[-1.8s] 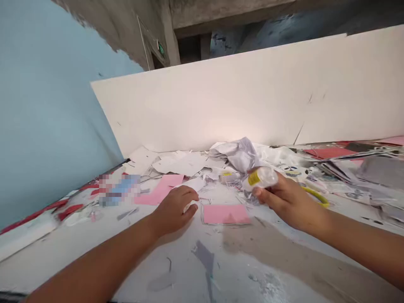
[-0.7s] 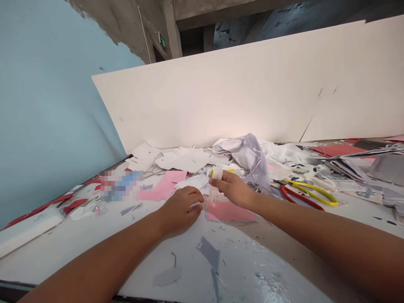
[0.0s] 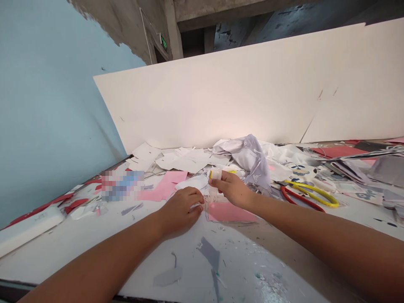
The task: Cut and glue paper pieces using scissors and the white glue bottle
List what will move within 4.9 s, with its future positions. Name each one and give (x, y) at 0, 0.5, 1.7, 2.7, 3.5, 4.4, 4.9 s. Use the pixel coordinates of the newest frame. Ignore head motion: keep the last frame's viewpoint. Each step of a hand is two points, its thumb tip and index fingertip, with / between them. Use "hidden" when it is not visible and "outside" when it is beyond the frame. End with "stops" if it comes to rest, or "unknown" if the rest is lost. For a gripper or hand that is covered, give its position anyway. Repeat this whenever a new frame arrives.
left hand: (200, 206)/(204, 208) (199, 207)/(204, 209) (198, 207)/(203, 209) (211, 182)/(215, 182) (207, 185)/(211, 184) (206, 186)/(209, 188) (206, 187)/(207, 192)

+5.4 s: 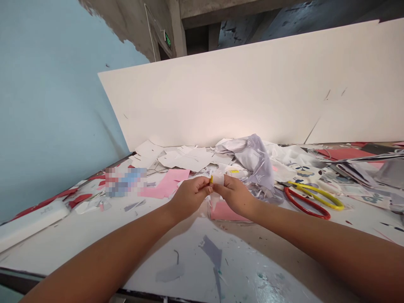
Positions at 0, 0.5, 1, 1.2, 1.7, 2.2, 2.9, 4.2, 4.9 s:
white glue bottle with yellow label: (217, 182) (218, 183) (227, 185) (230, 184) (241, 185) (252, 184) (265, 184) (261, 176) (256, 175)
left hand: (209, 188)/(210, 192) (211, 189)/(207, 196) (219, 190)/(215, 196) (223, 190)/(219, 196) (233, 190)/(229, 195) (245, 190)/(240, 195) (257, 189)/(251, 195) (255, 181)/(253, 185) (250, 180)/(247, 185)
right hand: (215, 186)/(222, 191) (216, 188)/(219, 194) (224, 189)/(226, 195) (227, 188)/(230, 193) (238, 188)/(241, 195) (249, 189)/(250, 195) (263, 188)/(263, 195) (259, 179)/(257, 185) (253, 178)/(251, 183)

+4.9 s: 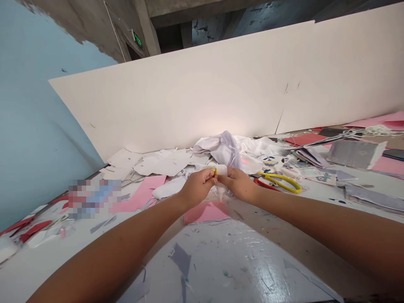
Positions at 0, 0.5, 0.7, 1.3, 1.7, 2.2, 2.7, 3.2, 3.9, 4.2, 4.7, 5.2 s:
white glue bottle with yellow label: (221, 173) (208, 176) (201, 178) (188, 181) (177, 184) (170, 185) (169, 187) (179, 179) (172, 185) (169, 186) (171, 187) (187, 173)
left hand: (216, 179)/(213, 184) (203, 181)/(200, 187) (197, 183)/(196, 187) (185, 186)/(183, 191) (175, 188)/(176, 192) (168, 191)/(167, 197) (168, 192)/(166, 199) (163, 185)/(173, 185) (168, 209)/(172, 213) (170, 211)/(173, 216) (172, 212)/(173, 217) (172, 214)/(170, 218)
right hand: (219, 177)/(218, 182) (206, 179)/(208, 184) (200, 180)/(204, 185) (188, 183)/(195, 188) (178, 186)/(182, 191) (172, 188)/(178, 192) (171, 189)/(173, 194) (181, 176)/(188, 182) (170, 185)/(181, 189) (169, 187)/(175, 191) (169, 188)/(179, 191) (186, 167)/(193, 177)

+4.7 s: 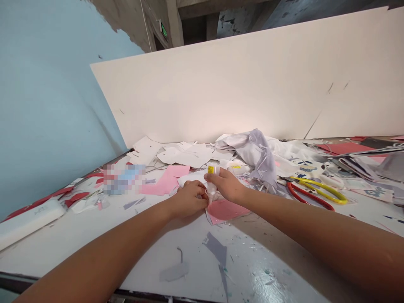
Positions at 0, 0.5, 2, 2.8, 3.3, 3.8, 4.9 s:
white glue bottle with yellow label: (213, 176) (225, 165) (285, 186) (295, 176) stops
white paper piece: (193, 177) (193, 177) (197, 177) (198, 176) (212, 175) (225, 185) (198, 161)
left hand: (206, 201)/(206, 206) (207, 203)/(204, 207) (183, 173)/(187, 166) (185, 163)/(190, 160) (193, 166)/(189, 155) (205, 178)/(204, 176) (188, 165)/(188, 163)
right hand: (207, 177)/(216, 182) (222, 159)/(228, 171) (288, 196)/(303, 187) (194, 196)/(198, 174) (227, 171)/(233, 173) (244, 174)/(249, 181) (206, 168)/(207, 149)

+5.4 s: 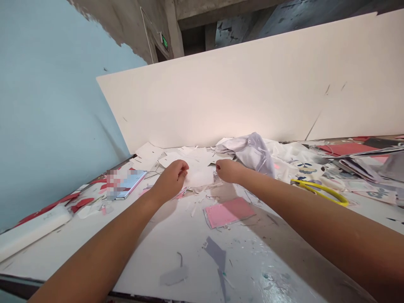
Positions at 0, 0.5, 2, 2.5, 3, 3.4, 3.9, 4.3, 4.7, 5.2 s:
white paper piece: (201, 174) (201, 176) (205, 171) (209, 193) (204, 192) (206, 183) (202, 184) (199, 165) (194, 173) (194, 192)
left hand: (185, 172)/(187, 173) (184, 173)/(189, 176) (187, 166)/(181, 165) (193, 191)/(200, 197) (187, 182)/(191, 187) (184, 179)/(191, 178) (184, 178)/(190, 177) (187, 174)/(190, 170) (188, 172)/(186, 169) (190, 172)/(188, 170)
right hand: (217, 174)/(215, 173) (213, 175)/(216, 176) (227, 181)/(228, 185) (224, 198)/(227, 201) (226, 198)/(227, 201) (235, 186)/(225, 185) (222, 190)/(221, 190) (221, 176)/(210, 172) (199, 185)/(198, 172) (203, 184)/(207, 168)

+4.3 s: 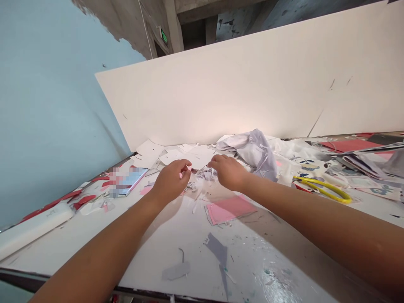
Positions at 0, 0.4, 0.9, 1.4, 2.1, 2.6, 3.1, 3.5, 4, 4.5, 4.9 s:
white paper piece: (200, 162) (195, 170) (195, 189) (197, 177) (224, 189) (224, 190) (225, 191) (226, 192) (226, 192) (229, 194) (230, 204)
left hand: (188, 171)/(191, 168) (188, 169)/(187, 166) (191, 169)/(189, 167) (189, 167)/(186, 165) (208, 186)/(206, 180) (205, 191)/(207, 186) (205, 195)/(208, 189) (205, 196)/(209, 190) (205, 196)/(209, 192) (207, 201)/(212, 200) (209, 211)/(219, 207)
right hand: (222, 173)/(211, 170) (200, 182)/(199, 169) (204, 181)/(208, 165) (212, 174)/(207, 176) (245, 178)/(244, 185) (244, 183)/(244, 190) (244, 188)/(244, 194) (244, 190)/(246, 195) (246, 191)/(251, 199) (250, 197)/(250, 202) (255, 205)/(249, 207)

